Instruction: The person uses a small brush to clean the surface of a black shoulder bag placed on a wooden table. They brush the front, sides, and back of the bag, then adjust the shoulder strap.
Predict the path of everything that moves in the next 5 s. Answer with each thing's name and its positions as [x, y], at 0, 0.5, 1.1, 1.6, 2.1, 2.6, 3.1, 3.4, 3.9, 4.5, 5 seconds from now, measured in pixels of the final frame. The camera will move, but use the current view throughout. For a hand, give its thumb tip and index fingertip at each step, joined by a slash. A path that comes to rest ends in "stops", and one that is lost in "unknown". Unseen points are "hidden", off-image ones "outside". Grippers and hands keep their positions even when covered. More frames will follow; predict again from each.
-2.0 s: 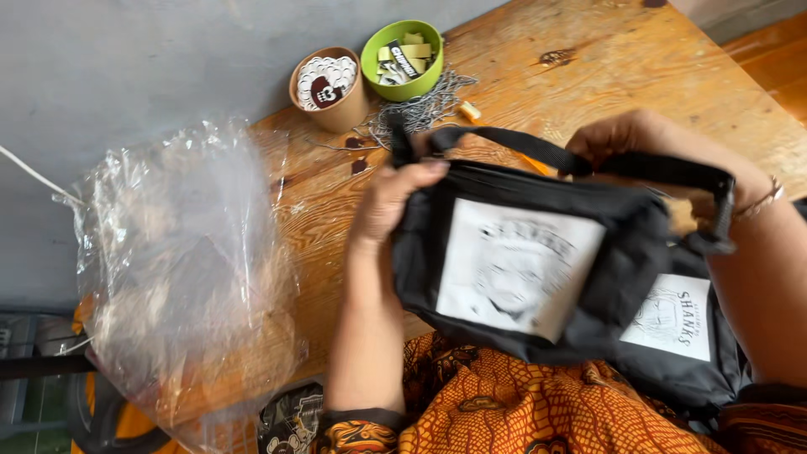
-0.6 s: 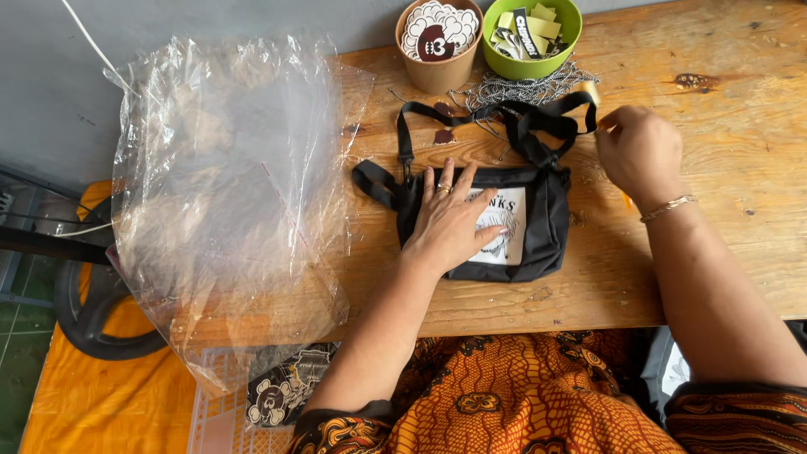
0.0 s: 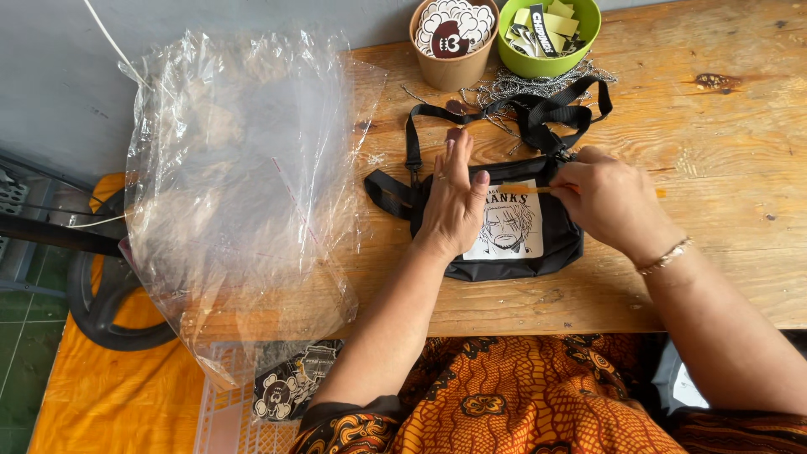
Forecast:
black shoulder bag with white patch: [499, 221] [481, 217] [482, 218] [470, 217] [470, 216] [468, 216] [470, 217] [471, 218] [468, 220] [462, 215] [466, 200]
orange toothbrush: [580, 190] [581, 170] [591, 170] [573, 200] [580, 195] [537, 228] [561, 223] [482, 229] [480, 188] [494, 198] [503, 157]
left hand: [482, 176]/[464, 134] [478, 184]/[448, 142] [516, 232]/[482, 158] [505, 250]/[477, 163] [504, 247]/[474, 162] [481, 185]/[472, 161] [476, 175]/[470, 163] [462, 168]/[469, 163] [396, 144]/[420, 134] [422, 164]/[424, 139] [504, 224]/[454, 207]
right hand: [554, 191]/[558, 189] [566, 174]/[568, 170] [562, 169]/[563, 171] [565, 200]/[564, 202] [578, 195]/[574, 193] [526, 235]/[529, 234] [551, 224]/[548, 223] [456, 240]/[457, 240] [458, 195]/[457, 196] [472, 208]/[467, 200] [494, 162]/[492, 153]

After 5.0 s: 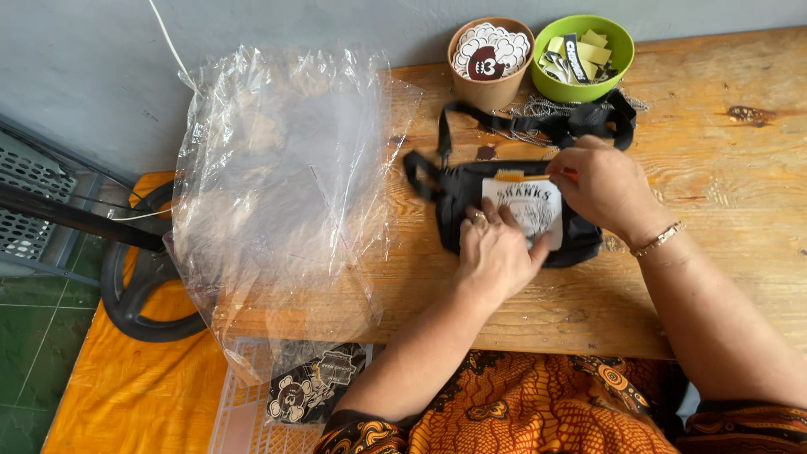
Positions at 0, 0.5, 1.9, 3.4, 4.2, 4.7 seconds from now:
black shoulder bag with white patch: [520, 212] [516, 229] [513, 231] [524, 232] stops
orange toothbrush: [565, 177] [509, 192] [510, 167] [631, 193] [587, 201] [664, 209]
left hand: [555, 243]/[503, 216] [561, 255]/[546, 212] [557, 258]/[528, 201] [572, 270]/[499, 187] [569, 277]/[510, 178] [567, 274]/[503, 171]
right hand: [556, 179]/[554, 170] [495, 196]/[486, 199] [493, 168]/[487, 168] [612, 184]/[605, 183] [567, 199]/[561, 204] [641, 202]/[640, 207]

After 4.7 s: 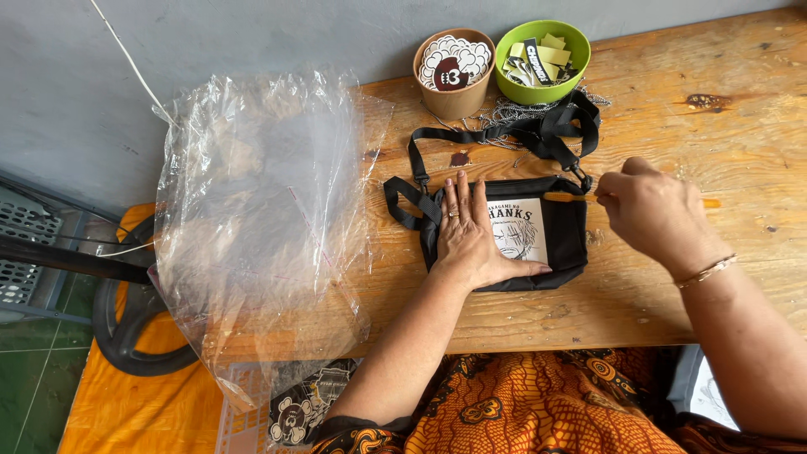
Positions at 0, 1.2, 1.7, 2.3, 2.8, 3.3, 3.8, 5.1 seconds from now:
orange toothbrush: [630, 201] [610, 195] [591, 247] [609, 241] [573, 227] [517, 201] [607, 175] [516, 202]
left hand: [544, 272]/[474, 177] [535, 253]/[499, 186] [521, 220]/[498, 183] [510, 207]/[492, 188] [497, 205]/[490, 184] [506, 234]/[455, 164] [515, 234]/[459, 163] [516, 234]/[447, 164]
right hand: [608, 195]/[608, 200] [585, 194]/[588, 196] [585, 249]/[578, 251] [604, 239]/[599, 240] [553, 228]/[545, 228] [497, 198]/[495, 200] [601, 183]/[597, 182] [501, 197]/[499, 197]

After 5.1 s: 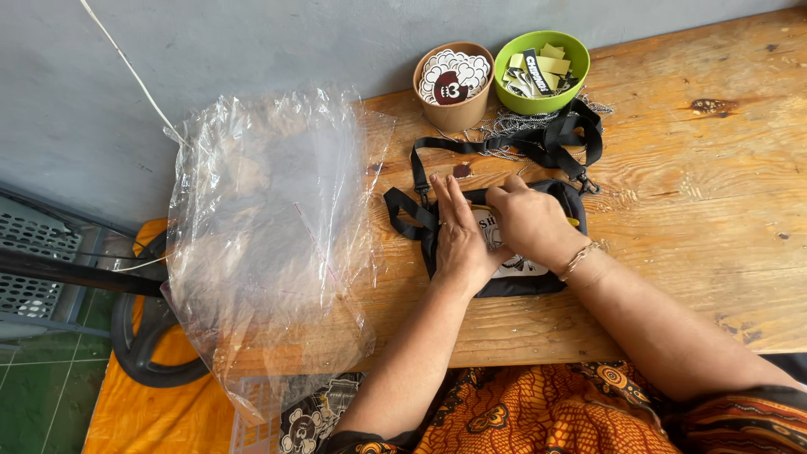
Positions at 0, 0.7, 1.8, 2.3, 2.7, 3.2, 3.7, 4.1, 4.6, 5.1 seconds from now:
orange toothbrush: [520, 214] [634, 202] [622, 173] [492, 200] [500, 180] [528, 192] [628, 193] [612, 252] [570, 218] [663, 197]
left hand: [520, 247]/[448, 179] [522, 237]/[488, 191] [500, 229]/[473, 187] [510, 251]/[519, 229] [507, 249]/[517, 220] [507, 238]/[481, 190] [503, 228]/[489, 193] [498, 233]/[486, 194] [500, 213]/[483, 196] [509, 221]/[483, 193]
right hand: [504, 210]/[502, 210] [607, 197]/[604, 200] [605, 166]/[596, 167] [480, 206]/[473, 210] [485, 182]/[479, 190] [504, 199]/[500, 202] [610, 191]/[600, 195] [616, 247]/[611, 258] [549, 216]/[548, 221] [637, 193]/[635, 191]

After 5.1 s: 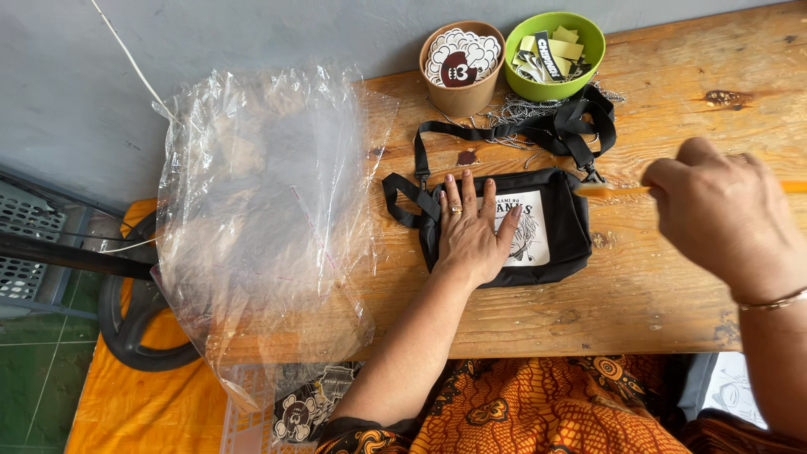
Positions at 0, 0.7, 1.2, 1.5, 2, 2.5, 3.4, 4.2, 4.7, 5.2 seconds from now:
black shoulder bag with white patch: [506, 228] [507, 232] [505, 233] [505, 232] [519, 218] [494, 155] [524, 228] [518, 242] [516, 243] [511, 241]
orange toothbrush: [681, 189] [602, 169] [529, 198] [641, 186] [607, 183] [586, 145] [583, 176] [544, 198] [604, 194] [563, 198]
left hand: [517, 210]/[489, 180] [519, 228]/[480, 175] [515, 238]/[463, 167] [521, 231]/[478, 176] [555, 255]/[511, 173] [503, 195]/[509, 176] [486, 219]/[428, 210] [539, 270]/[532, 231] [540, 275]/[521, 224] [540, 273]/[489, 191]
right hand: [654, 184]/[651, 183] [594, 165]/[583, 165] [508, 200]/[502, 200] [620, 180]/[609, 183] [571, 191]/[579, 187] [552, 147]/[563, 163] [561, 208]/[593, 185] [529, 200]/[522, 197] [595, 194]/[595, 189] [531, 199]/[531, 193]

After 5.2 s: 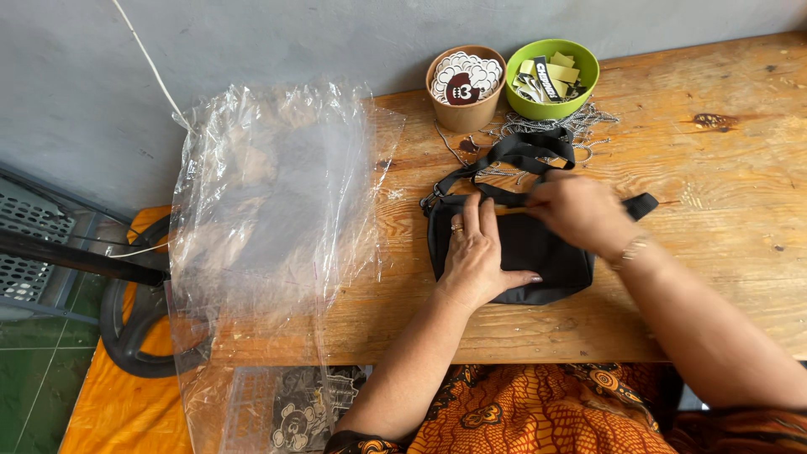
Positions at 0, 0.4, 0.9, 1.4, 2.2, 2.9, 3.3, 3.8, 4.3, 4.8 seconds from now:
orange toothbrush: [560, 211] [590, 217] [578, 234] [601, 235] [658, 188] [642, 217] [615, 223] [556, 260] [625, 250] [620, 265]
left hand: [539, 281]/[490, 202] [542, 280]/[493, 200] [543, 274]/[487, 202] [518, 230]/[488, 203] [517, 232]/[492, 201] [521, 251]/[498, 207] [524, 238]/[512, 211] [522, 222]/[511, 212] [515, 220]/[509, 209] [520, 230]/[511, 211]
right hand: [530, 212]/[530, 205] [576, 220]/[575, 215] [561, 228]/[570, 236] [595, 233]/[589, 238] [652, 188]/[653, 184] [634, 221]/[630, 216] [607, 231]/[601, 223] [535, 266]/[535, 264] [630, 252]/[624, 250] [624, 265]/[619, 264]

